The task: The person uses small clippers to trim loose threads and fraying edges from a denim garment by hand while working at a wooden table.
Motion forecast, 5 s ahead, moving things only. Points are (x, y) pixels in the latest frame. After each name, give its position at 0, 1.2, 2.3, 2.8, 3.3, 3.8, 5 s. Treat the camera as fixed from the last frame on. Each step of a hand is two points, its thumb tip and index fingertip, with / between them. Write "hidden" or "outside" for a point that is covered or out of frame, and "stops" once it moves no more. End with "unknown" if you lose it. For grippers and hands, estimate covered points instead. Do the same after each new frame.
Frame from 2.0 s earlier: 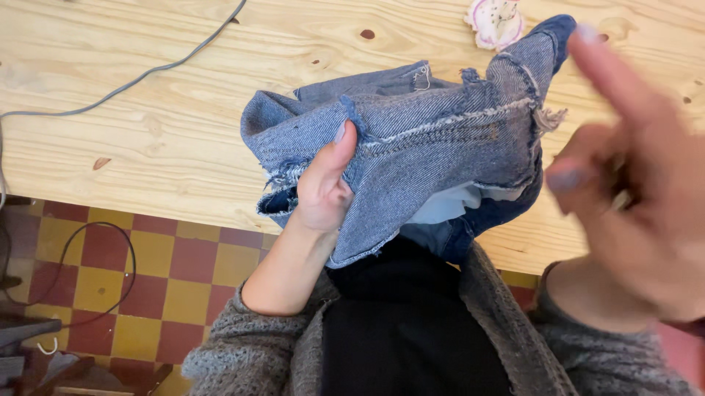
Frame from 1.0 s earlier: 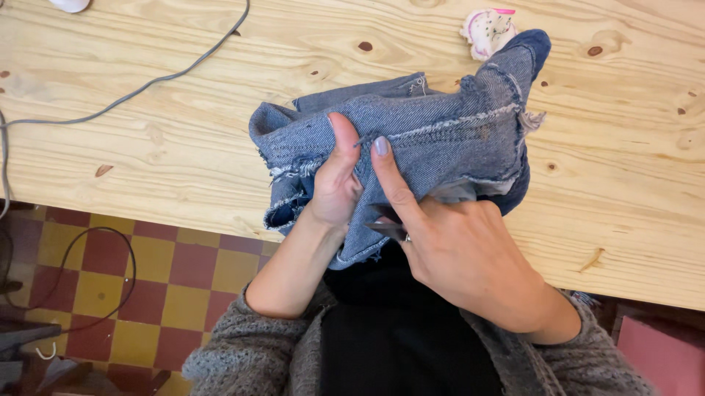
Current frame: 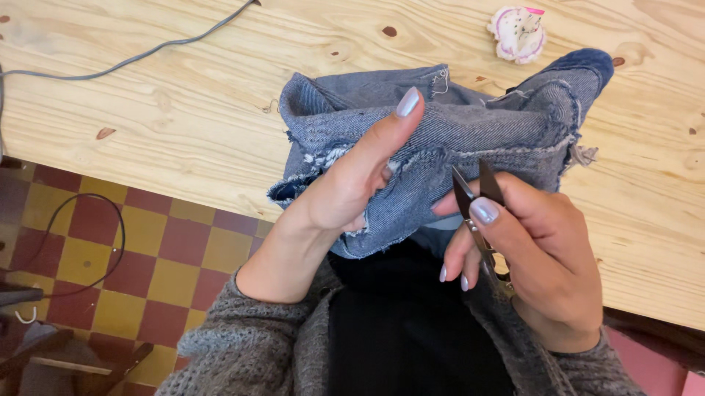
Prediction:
blue denim garment: (430, 154) (439, 139) (433, 137) (431, 136) (432, 142) stops
black metal thread snips: (483, 220) (499, 233) (490, 230) (479, 216) (501, 229) (499, 223) (503, 227)
left hand: (403, 111)/(425, 90) (461, 149)/(463, 148) (460, 136)/(461, 151) (462, 140)/(462, 156) (470, 165)/(466, 171) (464, 148)/(467, 138) (471, 159)/(468, 142)
right hand: (480, 204)/(441, 210) (496, 215)/(457, 215) (492, 215)/(457, 216) (483, 206)/(458, 202) (507, 211)/(462, 206) stops

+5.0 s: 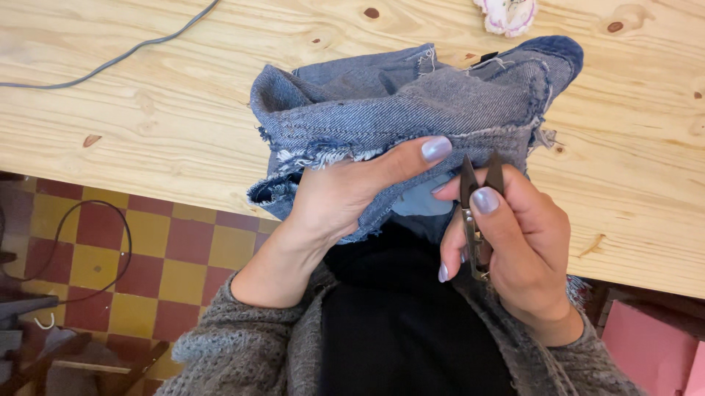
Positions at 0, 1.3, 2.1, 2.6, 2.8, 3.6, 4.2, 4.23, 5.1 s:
blue denim garment: (402, 126) (400, 129) (400, 132) (400, 133) (401, 133) (404, 137) (398, 130) (397, 128) (387, 128)
black metal thread snips: (478, 213) (477, 208) (477, 222) (455, 210) (452, 208) (643, 185) (522, 178) (547, 173) (509, 168)
left hand: (438, 144)/(438, 125) (440, 147)/(444, 148) (438, 150)/(440, 138) (444, 155)/(432, 202) (442, 160)/(429, 210) (438, 147)/(444, 119) (433, 142)/(442, 118) (430, 141)/(438, 116) (420, 118)/(438, 87)
right hand: (480, 192)/(440, 194) (484, 194)/(449, 201) (482, 201)/(443, 211) (468, 198)/(439, 196) (465, 205)/(443, 194) (655, 184)/(603, 171) (488, 149)/(505, 152) (498, 145)/(514, 149) (473, 145)/(495, 143)

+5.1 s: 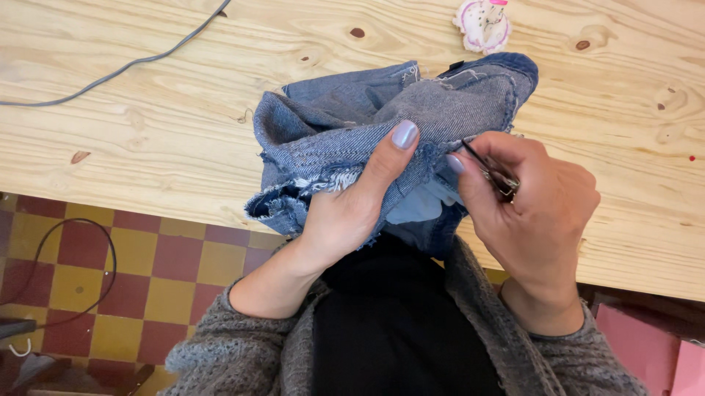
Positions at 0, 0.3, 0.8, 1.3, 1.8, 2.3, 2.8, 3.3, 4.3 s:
blue denim garment: (380, 137) (392, 152) (393, 149) (379, 127) (401, 145) (394, 143) (399, 136) (408, 133) (412, 125)
black metal thread snips: (493, 174) (577, 148) (563, 141) (464, 152) (531, 134) (534, 128) (548, 214) (494, 191) (542, 164)
left hand: (410, 128)/(426, 100) (396, 119)/(407, 96) (387, 114)/(418, 101) (402, 129)/(457, 121) (390, 121)/(372, 146) (438, 174)/(440, 167) (453, 142)/(461, 131) (461, 155)/(472, 153) (478, 170)/(482, 163)
right hand: (460, 154)/(480, 151) (526, 123)/(544, 131) (503, 117)/(530, 123) (408, 162)/(441, 151) (507, 178)/(500, 184) (485, 143)/(488, 147) (512, 198)/(503, 190) (436, 189)/(473, 205) (493, 191)/(498, 178)

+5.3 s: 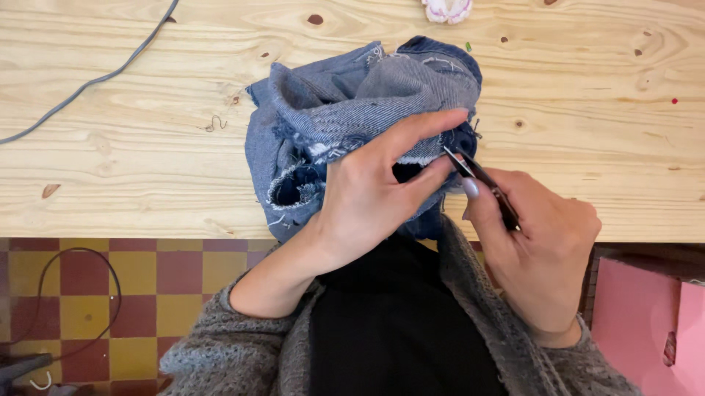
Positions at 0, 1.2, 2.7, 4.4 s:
blue denim garment: (361, 123) (355, 122) (362, 132) (370, 150)
black metal thread snips: (483, 185) (465, 173) (507, 141) (517, 180)
left hand: (448, 161)/(458, 115) (427, 161)/(444, 120) (420, 182)/(452, 175) (404, 171)/(456, 151)
right hand: (480, 181)/(474, 185) (457, 165)/(458, 167) (462, 157)/(479, 172) (459, 194)/(487, 211)

